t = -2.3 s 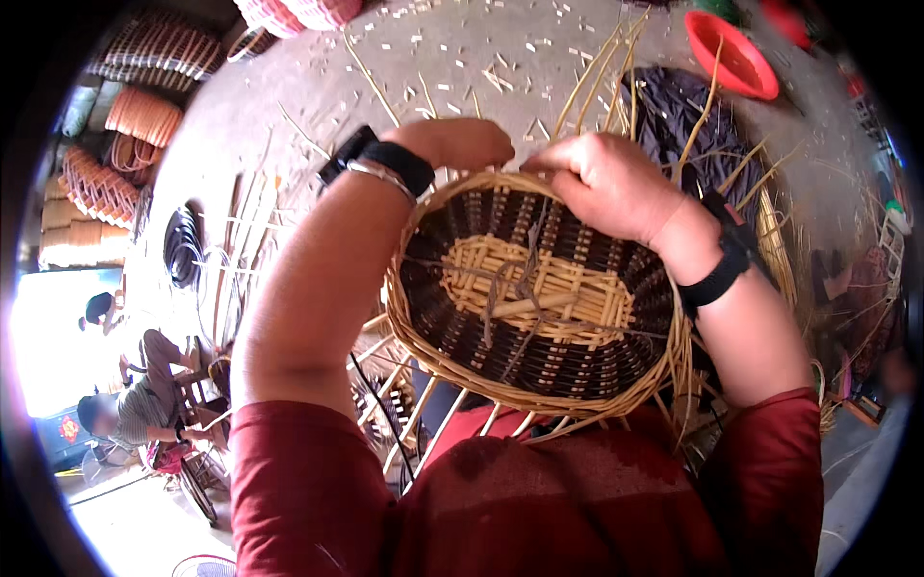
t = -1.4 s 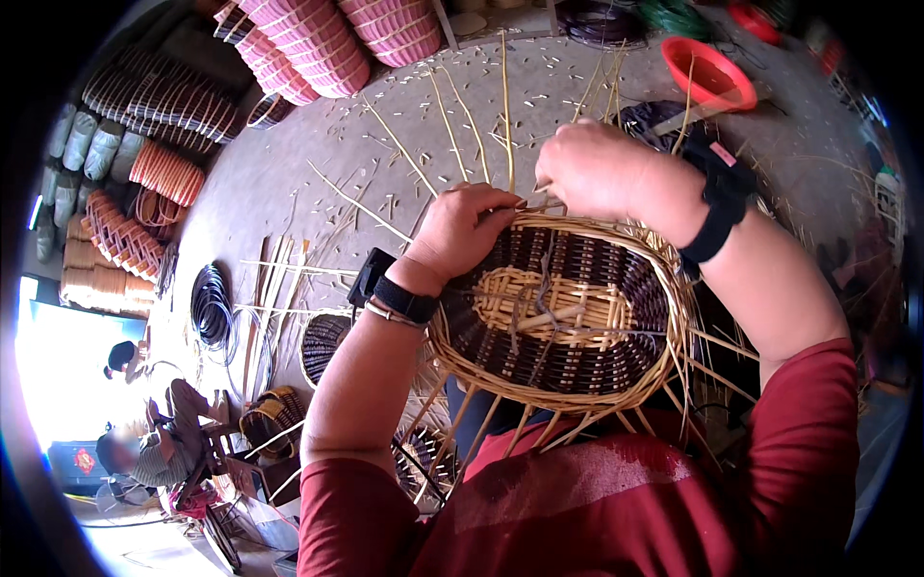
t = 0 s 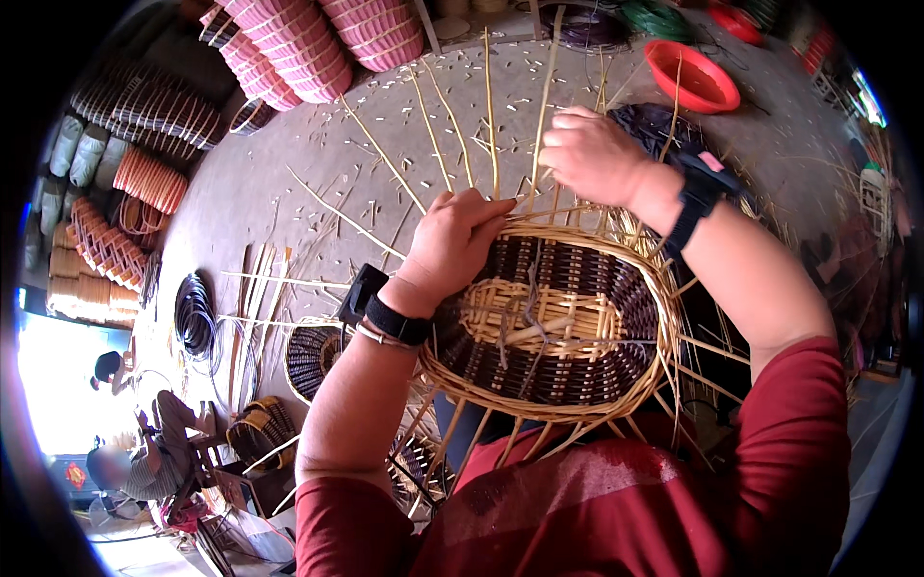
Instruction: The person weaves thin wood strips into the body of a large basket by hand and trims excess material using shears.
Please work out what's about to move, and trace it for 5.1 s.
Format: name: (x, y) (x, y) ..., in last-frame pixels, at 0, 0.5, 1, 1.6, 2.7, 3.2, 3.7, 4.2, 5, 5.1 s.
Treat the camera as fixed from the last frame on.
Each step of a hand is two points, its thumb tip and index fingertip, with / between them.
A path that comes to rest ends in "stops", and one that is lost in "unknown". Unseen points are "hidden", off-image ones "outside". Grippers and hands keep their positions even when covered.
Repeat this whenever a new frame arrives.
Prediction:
pale weaving strip: (543, 115) (584, 219) (581, 206) (576, 188) (591, 215) (594, 221) (574, 196) (556, 174) (637, 231) (640, 229)
left hand: (507, 230)/(521, 215) (509, 227)/(530, 195) (516, 234)/(523, 209) (525, 238)/(531, 203) (577, 268)/(544, 215) (566, 249)/(548, 215) (548, 242)/(546, 214) (586, 271)/(568, 217) (598, 277)/(581, 219) (598, 278)/(578, 219)
right hand: (569, 171)/(563, 174) (594, 238)/(589, 235) (551, 235)/(561, 230) (628, 182)/(645, 179) (579, 218)/(577, 215) (622, 233)/(618, 228) (572, 227)/(589, 225) (580, 195)/(584, 179) (616, 231)/(624, 227) (612, 219)/(627, 209)

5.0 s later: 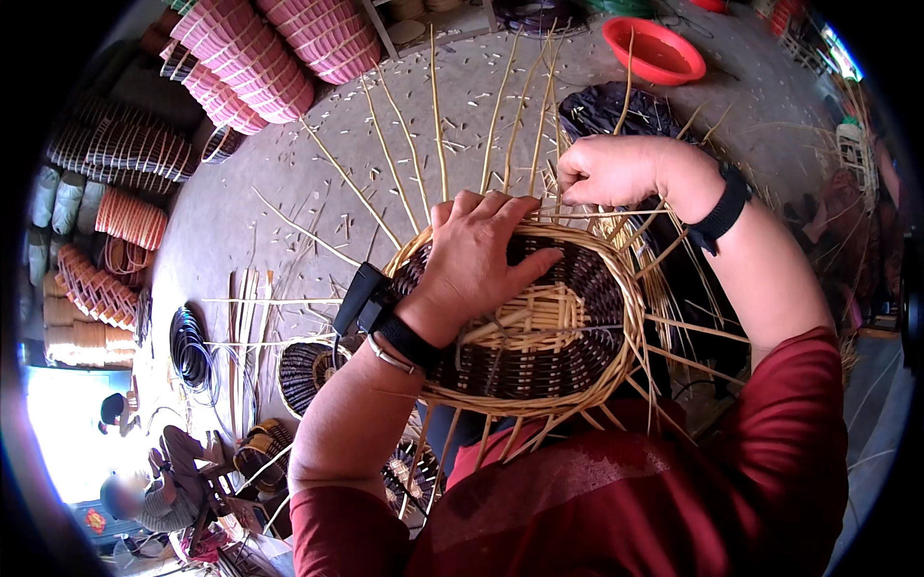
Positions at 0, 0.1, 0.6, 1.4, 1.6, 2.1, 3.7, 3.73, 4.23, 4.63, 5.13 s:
oval wicker basket: (517, 317) (514, 320) (515, 323) (518, 315) (516, 316) (530, 336) (490, 284) (494, 281) (526, 280) (506, 277) (495, 307)
blue-handled pruning shears: hidden hidden hidden hidden hidden hidden hidden hidden (784, 408) (679, 444) (717, 285)
pale weaving strip: (599, 215) (602, 213) (567, 210) hidden hidden hidden hidden hidden hidden hidden hidden
left hand: (563, 267)/(541, 211) (564, 268)/(538, 211) (571, 274)/(554, 210) (551, 261)/(544, 208) (486, 238)/(498, 205) (511, 251)/(518, 224) (436, 284)/(443, 248) (434, 298)/(440, 262) (579, 317)/(583, 258) (642, 337)/(649, 302) (634, 359)/(634, 344)
right hand: (579, 217)/(587, 213) (574, 206)/(589, 194) (595, 232)/(606, 219) (543, 194)/(533, 186) (538, 213)/(530, 202) (559, 242)/(560, 235) (752, 440)/(758, 433) (758, 432)/(763, 424) (788, 407)/(790, 380) (698, 549)/(716, 410) (746, 333)/(757, 286)

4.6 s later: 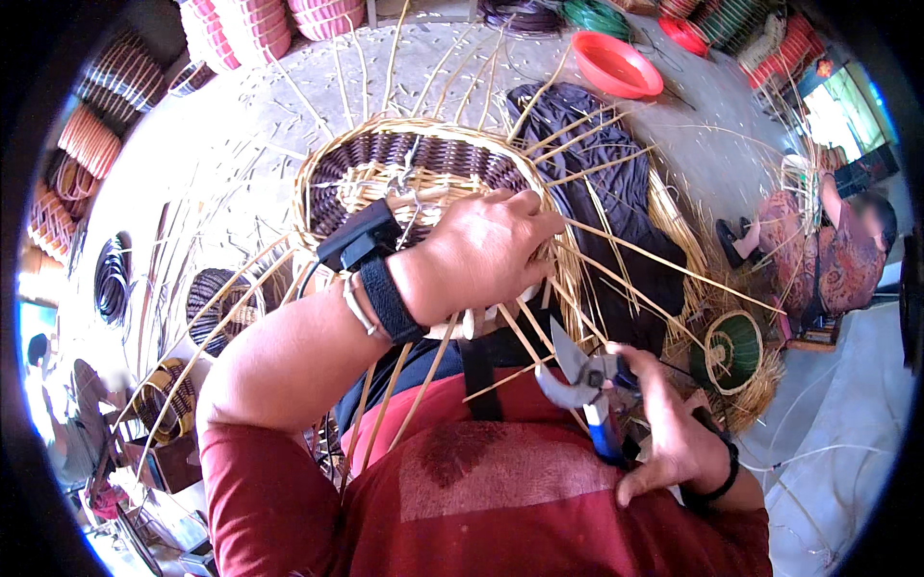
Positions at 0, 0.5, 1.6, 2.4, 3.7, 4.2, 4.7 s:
oval wicker basket: (426, 199) (409, 220) (404, 224) (429, 204) (404, 217) (404, 217) (395, 223)
blue-handled pruning shears: (592, 387) (636, 231) (578, 224) (594, 243) (468, 261) (485, 255) (460, 171)
long pale strip offcut: hidden hidden hidden hidden (408, 422) (320, 414) hidden
left hand: (554, 269)/(563, 237) (543, 284)/(543, 268) (518, 262)/(517, 256) (232, 141)/(219, 72) (365, 266)/(349, 263) (370, 240)/(360, 236) (257, 198)/(230, 177)
right hand: (624, 514)/(634, 357) (666, 284)/(678, 235) (611, 248)/(618, 202) (622, 248)/(628, 201) (531, 261)/(497, 204) (541, 245)/(521, 212) (526, 192)/(487, 141)

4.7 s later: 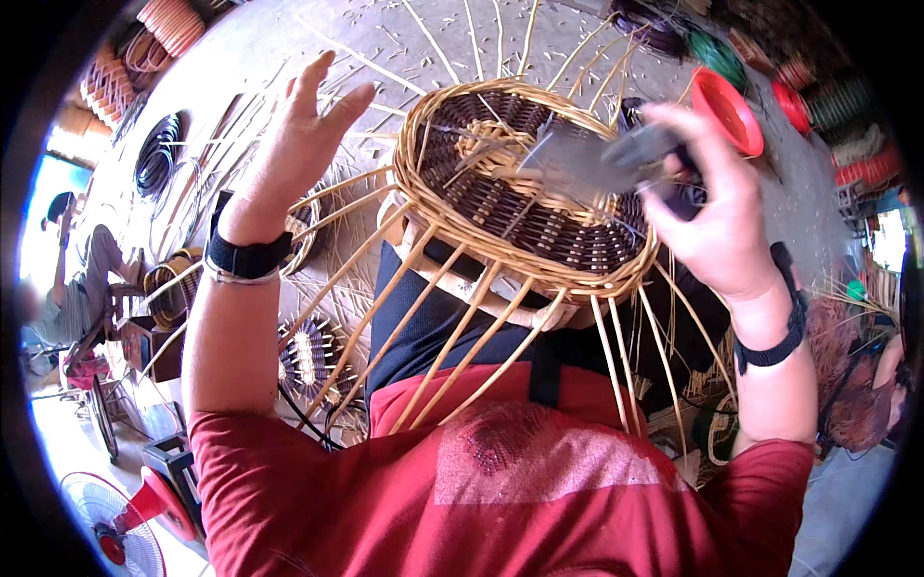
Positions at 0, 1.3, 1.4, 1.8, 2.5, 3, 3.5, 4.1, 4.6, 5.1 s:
oval wicker basket: (523, 185) (524, 208) (524, 204) (589, 219) (531, 197) (535, 200) (538, 198) (536, 193) (536, 202) (533, 205)
blue-handled pruning shears: (606, 162) (494, 167) (496, 173) (662, 150) (562, 92) (543, 102) (638, 133) (676, 126) (652, 126) (638, 131)
pale strip offcut: hidden (487, 96) (469, 81) (573, 46) hidden hidden hidden hidden hidden hidden
left hand: (373, 105)/(345, 74) (492, 156)/(474, 166) (486, 134)/(472, 149) (551, 92)/(536, 91) (517, 95)/(509, 103) (520, 90)/(513, 93) (558, 125)/(549, 94) (560, 146)/(566, 117) (563, 159)/(577, 134) unknown
right hand: (657, 208)/(646, 148) (567, 200)/(557, 158) (571, 204)/(564, 171) (687, 189)/(693, 155) (617, 136)/(612, 104) (601, 144)/(600, 129) (655, 182)/(666, 150) (696, 174)/(702, 139) (694, 164)/(681, 126) (675, 161)/(668, 139)

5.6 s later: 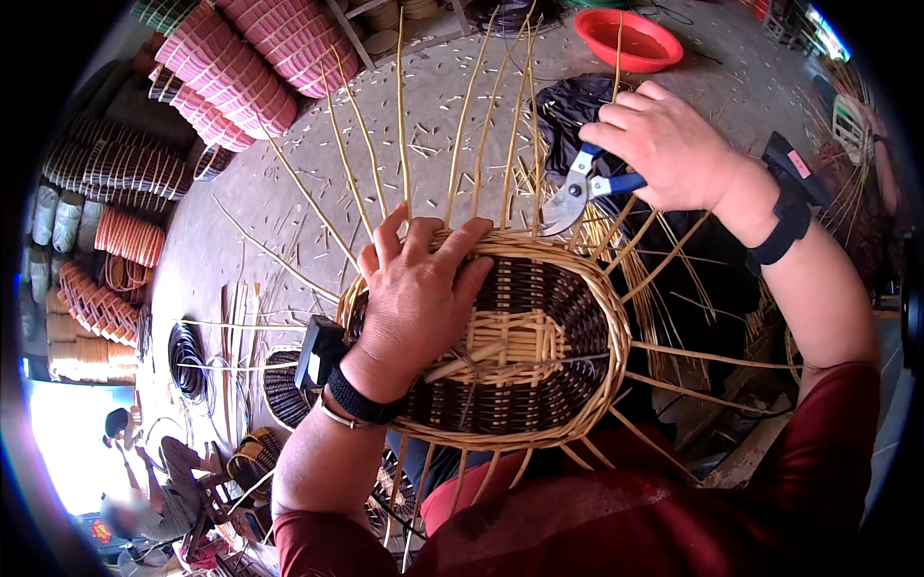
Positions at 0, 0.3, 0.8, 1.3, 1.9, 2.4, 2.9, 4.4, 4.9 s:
oval wicker basket: (488, 340) (489, 340) (485, 349) (456, 368) (445, 384) (436, 384) (338, 397) (316, 388) (384, 302)
blue-handled pruning shears: (579, 189) (596, 186) (600, 216) (765, 231) (672, 317) (666, 322) (672, 324) (672, 324) hidden
left hand: (491, 282)/(491, 243) (490, 280)/(490, 241) (488, 289)/(487, 249) (439, 314)/(451, 265) (450, 326)/(433, 291) (442, 322)/(421, 293) (320, 338)/(314, 331) (329, 328)/(322, 322) (392, 237)/(379, 220)
right hand: (641, 180)/(613, 152) (656, 188)/(633, 161) (666, 217)/(652, 191) (747, 258)/(762, 247) (680, 351)/(701, 323) (683, 338)/(687, 331) (667, 212)/(669, 213) (700, 250)/(699, 256) (823, 66)/(811, 59)

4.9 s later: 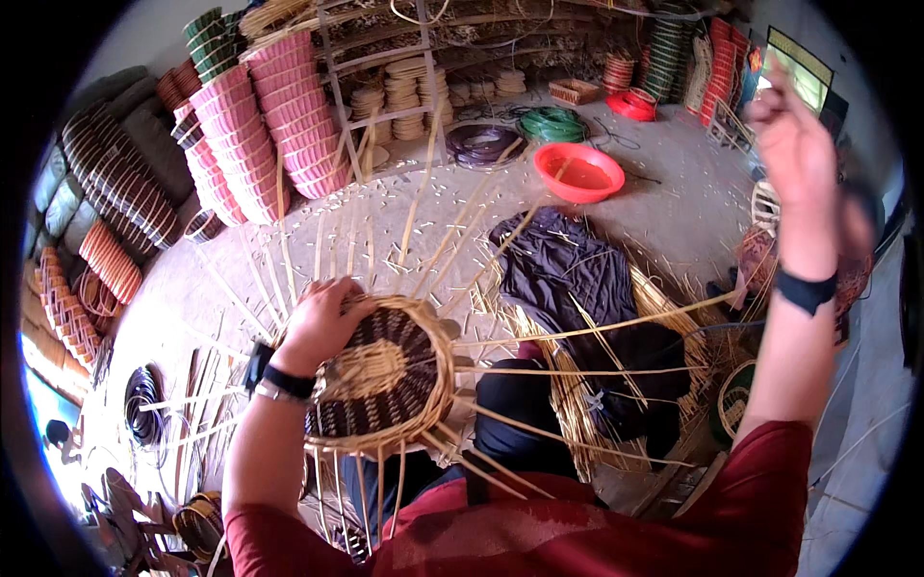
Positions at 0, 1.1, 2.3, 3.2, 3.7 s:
oval wicker basket: (372, 372) (447, 399) (457, 394) (450, 393) (440, 391)
dark brown weaving strip: (765, 89) (529, 228) (470, 284) (522, 288) (527, 255)
left hand: (383, 325)/(374, 311) (470, 348)/(453, 315) (499, 352)/(464, 308) (483, 328)/(480, 314) (476, 323)/(469, 306)
right hand: (716, 172)/(706, 170) (472, 307)/(468, 309) (477, 267)/(482, 263) (535, 274)/(528, 270) (510, 280)/(504, 276)

